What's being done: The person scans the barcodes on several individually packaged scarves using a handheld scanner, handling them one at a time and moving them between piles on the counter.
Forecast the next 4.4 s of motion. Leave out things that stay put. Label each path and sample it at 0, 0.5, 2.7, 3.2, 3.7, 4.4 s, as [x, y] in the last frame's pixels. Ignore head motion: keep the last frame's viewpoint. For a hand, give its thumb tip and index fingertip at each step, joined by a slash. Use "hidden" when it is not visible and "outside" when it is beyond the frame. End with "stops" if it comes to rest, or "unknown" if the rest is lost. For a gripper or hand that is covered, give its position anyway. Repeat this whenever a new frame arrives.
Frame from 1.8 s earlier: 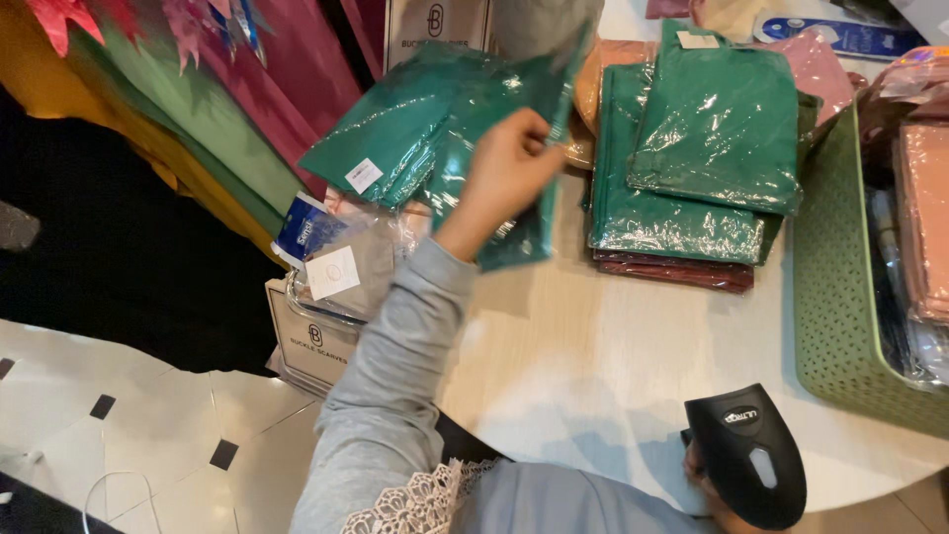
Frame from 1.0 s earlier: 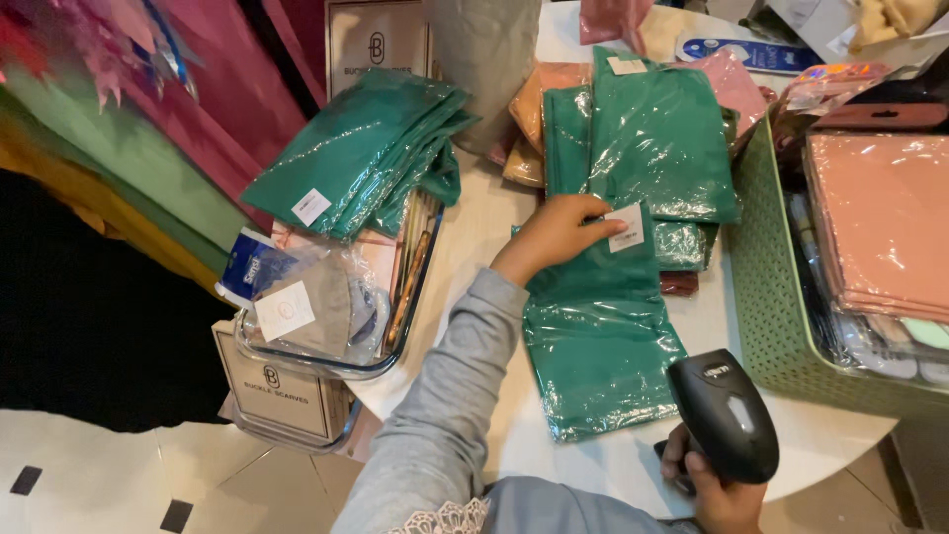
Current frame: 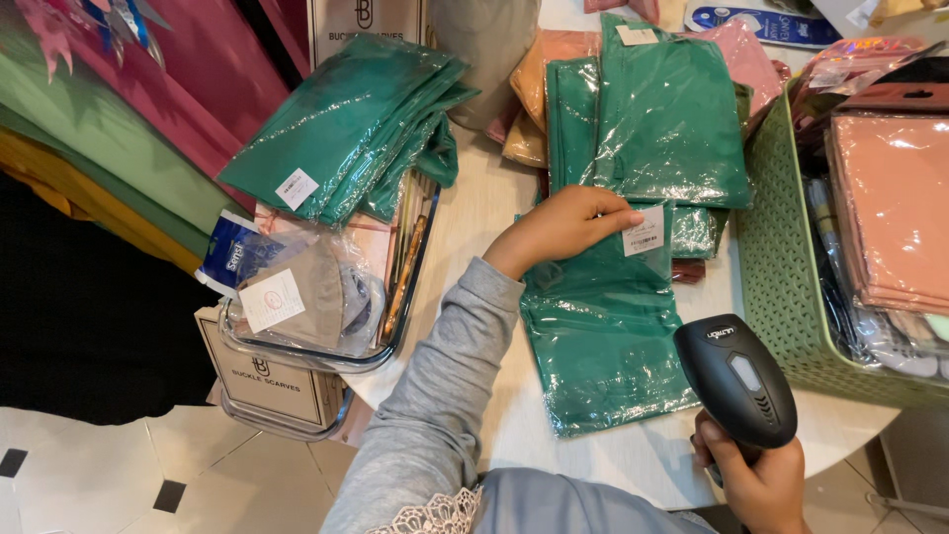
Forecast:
black handheld barcode scanner: [734, 383] [741, 415] hidden hidden hidden [678, 368]
green scarf in plastic wrap: [607, 322] [618, 324] [654, 147] stops
green scarf in plastic wrap: [332, 131] [332, 131] [324, 127] [324, 125] [624, 346] [590, 336]
left hand: [641, 216]/[627, 237] [611, 238]/[612, 225] [322, 174]/[274, 154] [423, 160]/[367, 64] [561, 267]/[622, 231] [549, 290]/[531, 233]
right hand: [708, 426]/[705, 439] [696, 444]/[689, 427] unknown

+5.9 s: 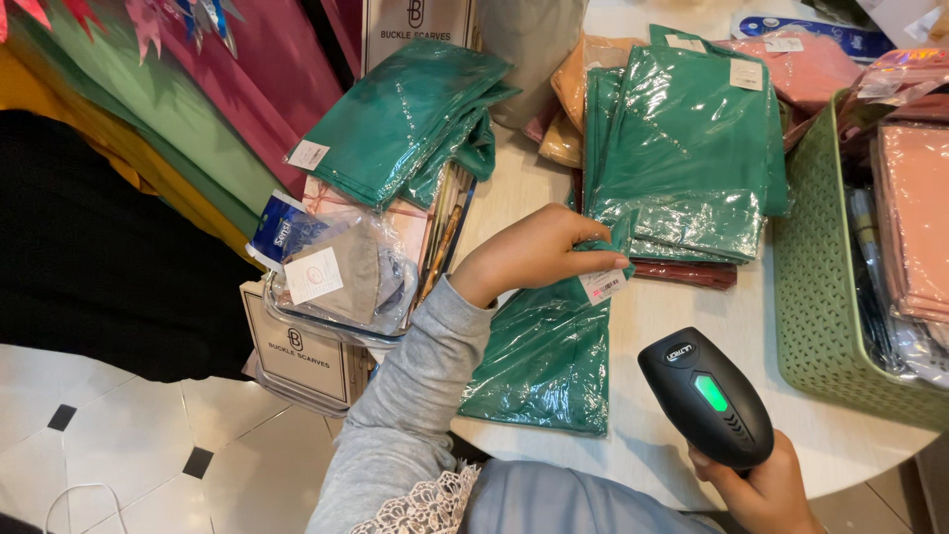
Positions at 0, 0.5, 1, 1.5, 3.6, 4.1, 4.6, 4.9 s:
black handheld barcode scanner: [706, 398] [716, 408] [793, 453] [782, 446] hidden hidden hidden [691, 374]
green scarf in plastic wrap: [546, 344] [550, 349] [631, 349] [762, 114] [707, 113] stops
green scarf in plastic wrap: [396, 122] [396, 122] [396, 122] [396, 122] [400, 115] [432, 117] [674, 254] [662, 244]
left hand: [625, 263]/[583, 263] [600, 293]/[587, 282] [622, 276]/[635, 267] [760, 48]/outside [348, 144]/[306, 119] [455, 119]/[433, 43] [610, 224]/[602, 159] [584, 239]/[569, 188]
right hand: [701, 452]/[703, 466] [694, 457]/[693, 445] [742, 483]/[720, 446] [729, 474]/[713, 445] unknown

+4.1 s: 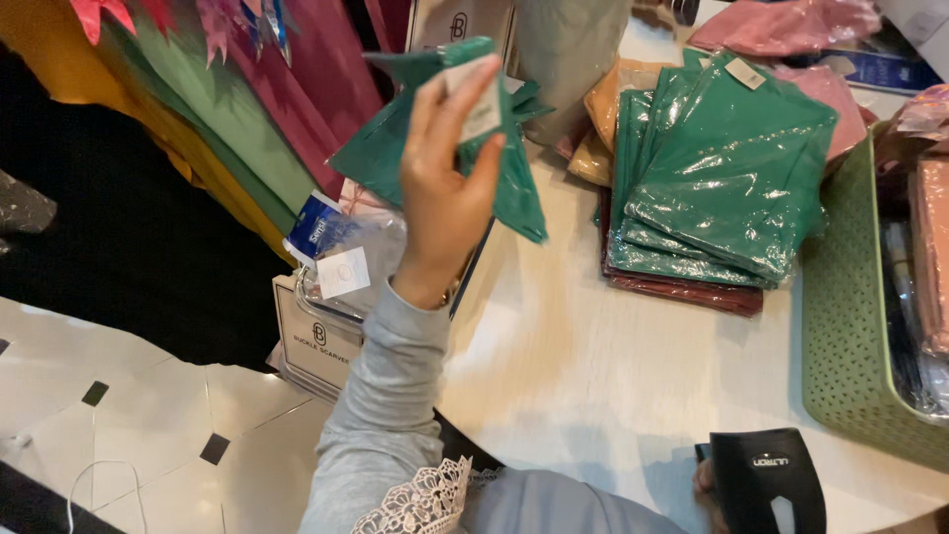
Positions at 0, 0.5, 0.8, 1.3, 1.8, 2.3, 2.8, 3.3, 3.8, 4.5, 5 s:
black handheld barcode scanner: hidden hidden [715, 404] [727, 388] [734, 394] [734, 400] [738, 407] [749, 407] [750, 423] [764, 440] [777, 445]
green scarf in plastic wrap: [474, 133] [706, 279] [693, 269] [703, 275] [710, 276] [713, 277] [713, 278] [711, 276] [676, 342] [599, 389] [655, 301]
left hand: [497, 136]/[485, 67] [642, 245]/[638, 182] [613, 259]/[602, 208] [625, 275]/[580, 209] [625, 276]/[588, 213] [624, 276]/[590, 216] [625, 276]/[591, 216] [629, 275]/[593, 217] [610, 370]/[608, 317] [558, 344]/[587, 332] [662, 253]/[668, 273]

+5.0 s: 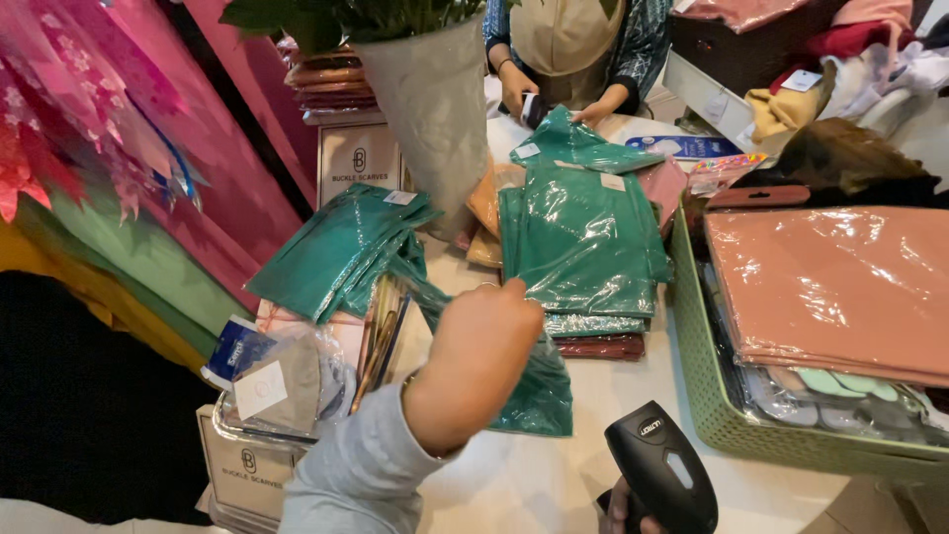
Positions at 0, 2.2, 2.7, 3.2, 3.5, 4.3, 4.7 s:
black handheld barcode scanner: [661, 467] hidden [682, 461] [690, 461] [701, 461] [611, 433] [606, 428]
green scarf in plastic wrap: [526, 356] [572, 230] stops
green scarf in plastic wrap: [334, 249] [337, 243] [547, 420] [552, 421] [555, 423] [558, 337] [569, 343]
left hand: [510, 314]/[516, 330] [332, 279]/[341, 262] [528, 389]/[509, 314] [558, 349]/[523, 334] [550, 324]/[541, 316] [475, 354]/[477, 299] [480, 360]/[480, 300]

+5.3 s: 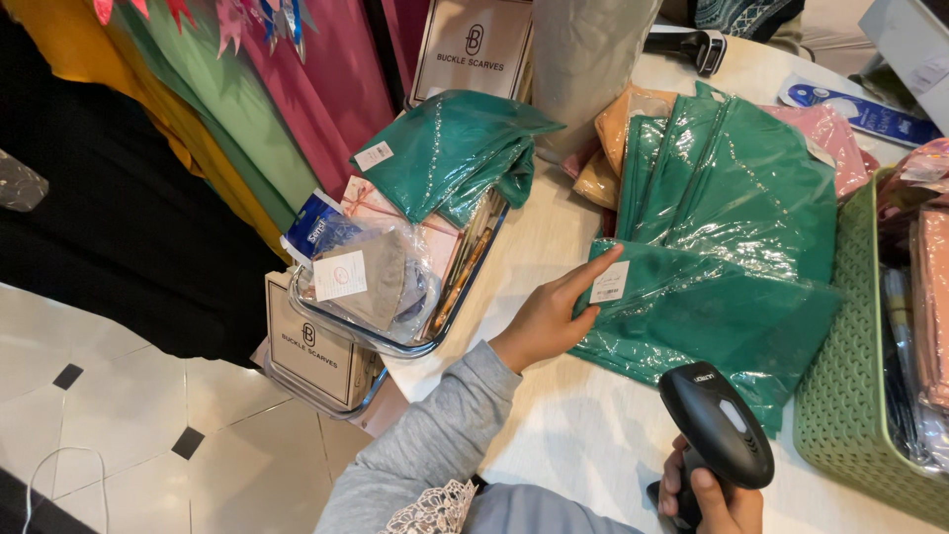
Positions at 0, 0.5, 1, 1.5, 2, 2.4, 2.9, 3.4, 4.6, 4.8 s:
black handheld barcode scanner: [715, 429] [762, 475] [751, 476] [754, 481] [753, 468] [744, 468] [732, 472] [743, 450] [679, 383] [676, 383]
green scarf in plastic wrap: [709, 326] [704, 329] [727, 224] [740, 211] stops
green scarf in plastic wrap: [445, 150] [445, 150] [445, 150] [445, 150] [445, 150] [451, 147] [455, 149] [579, 157] [639, 363] [638, 361]
left hand: [591, 309]/[617, 248] [585, 304]/[632, 290] [772, 157]/[778, 149] [751, 284]/[876, 243] [527, 219]/[508, 167] [388, 156]/[357, 167] [398, 160]/[376, 112] [583, 161]/[606, 95] [588, 291]/[639, 245] [589, 292]/[640, 247]
right hand: [697, 471]/[677, 443] [709, 518]/[691, 490] [705, 509]/[694, 483] [709, 510]/[696, 486] [704, 507]/[693, 482] [715, 499]/[695, 486] [686, 503]/[682, 485] [706, 484]/[705, 462] [672, 432]/[688, 438] [669, 432]/[684, 431]

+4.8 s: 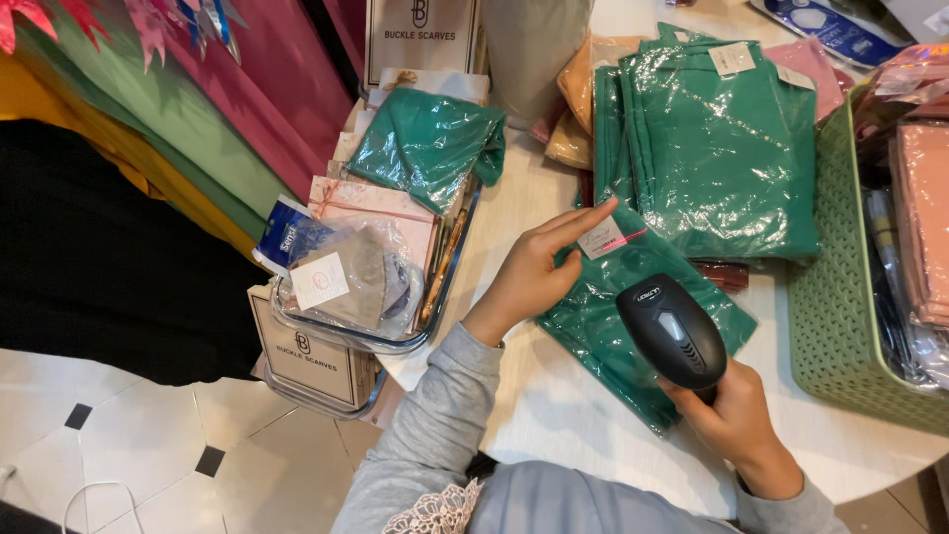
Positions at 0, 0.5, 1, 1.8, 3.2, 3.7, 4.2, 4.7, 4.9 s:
black handheld barcode scanner: [670, 332] [670, 332] [667, 337] [686, 291] [775, 113] [622, 280] [651, 265] [770, 243] [718, 240]
green scarf in plastic wrap: [626, 319] [627, 321] [631, 324] [636, 358] [730, 134] [780, 139] stops
green scarf in plastic wrap: [427, 145] [427, 145] [427, 145] [427, 145] [427, 145] [424, 142] [508, 126] [648, 282] [641, 297]
left hand: [570, 255]/[614, 202] [571, 257]/[619, 206] [573, 259]/[621, 208] [622, 261]/[653, 175] [668, 219]/[660, 176] [480, 199]/[455, 136] [446, 74]/[442, 57] [545, 274]/[547, 271] [560, 294]/[558, 284]
right hand: [669, 382]/[684, 379] [669, 381]/[680, 363] [666, 383]/[677, 357] [660, 340]/[683, 272] [733, 168]/[773, 122] [605, 326]/[622, 318] [625, 303]/[625, 302] [733, 269]/[731, 244] [695, 262]/[693, 248]

